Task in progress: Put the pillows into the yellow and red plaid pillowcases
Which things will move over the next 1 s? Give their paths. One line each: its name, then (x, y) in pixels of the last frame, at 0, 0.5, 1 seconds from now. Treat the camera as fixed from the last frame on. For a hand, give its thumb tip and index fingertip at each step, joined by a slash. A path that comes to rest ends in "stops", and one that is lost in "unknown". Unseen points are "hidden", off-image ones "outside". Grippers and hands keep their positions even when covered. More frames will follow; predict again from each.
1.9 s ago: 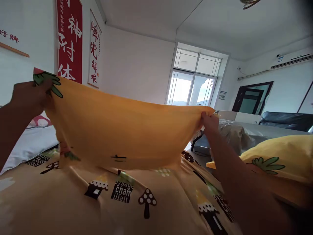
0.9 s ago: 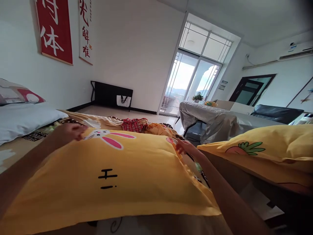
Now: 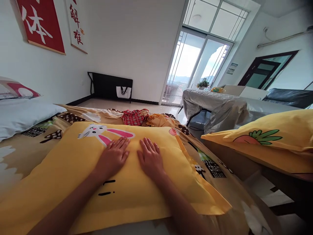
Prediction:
right hand: (139, 150)/(140, 141) (144, 151)/(146, 141) (152, 151)/(156, 141)

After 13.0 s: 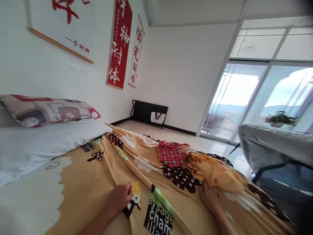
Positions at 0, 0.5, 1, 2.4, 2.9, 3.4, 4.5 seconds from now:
red plaid pillowcase: (172, 153) (172, 153) (172, 153) (172, 153) (172, 153) (166, 166) (156, 179)
red and gray patterned pillow: (51, 110) (51, 110) (51, 110) (50, 104) (89, 117) stops
left hand: (132, 189)/(132, 192) (132, 190)/(132, 192) (133, 191)/(133, 192) (20, 110)/(31, 110) (32, 147)/(32, 141) (151, 186)/(159, 165) (154, 177)/(151, 179)
right hand: (202, 187)/(203, 183) (200, 187)/(198, 182) (176, 172)/(178, 165) (162, 171)/(167, 167) (165, 168)/(166, 168) (181, 188)/(168, 178) (199, 194)/(196, 192)

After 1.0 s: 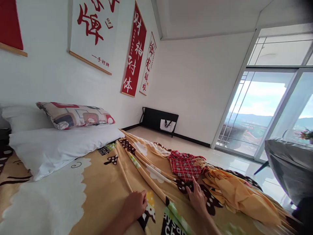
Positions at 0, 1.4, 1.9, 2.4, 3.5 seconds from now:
red plaid pillowcase: (186, 165) (186, 165) (186, 165) (178, 177) (168, 191)
red and gray patterned pillow: (78, 116) (85, 112) (117, 124) stops
left hand: (146, 200)/(146, 202) (59, 115)/(67, 115) (66, 146)/(65, 142) (168, 197)/(175, 176) (173, 188)/(169, 189)
right hand: (190, 186)/(192, 178) (175, 183)/(180, 179) (179, 180)/(179, 180) (201, 204)/(185, 190) (221, 214)/(217, 212)

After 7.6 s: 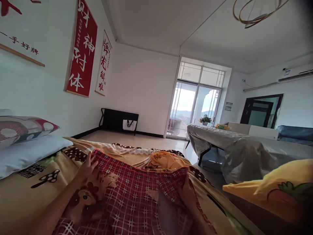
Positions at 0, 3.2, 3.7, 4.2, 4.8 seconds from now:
red plaid pillowcase: (134, 199) (130, 221) (128, 216) (128, 211) (134, 209)
right hand: (181, 183)/(186, 174) (154, 188)/(153, 184) (149, 181)/(148, 182) (153, 175)/(151, 176) (128, 182)/(129, 175)

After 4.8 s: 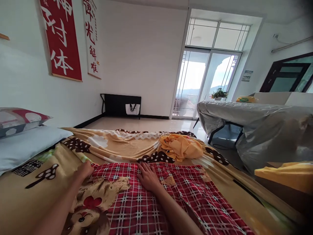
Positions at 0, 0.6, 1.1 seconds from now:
left hand: (92, 165)/(91, 165) (120, 173)/(124, 164) unknown
right hand: (137, 173)/(138, 164) (125, 172)/(124, 167) (151, 172)/(154, 164)

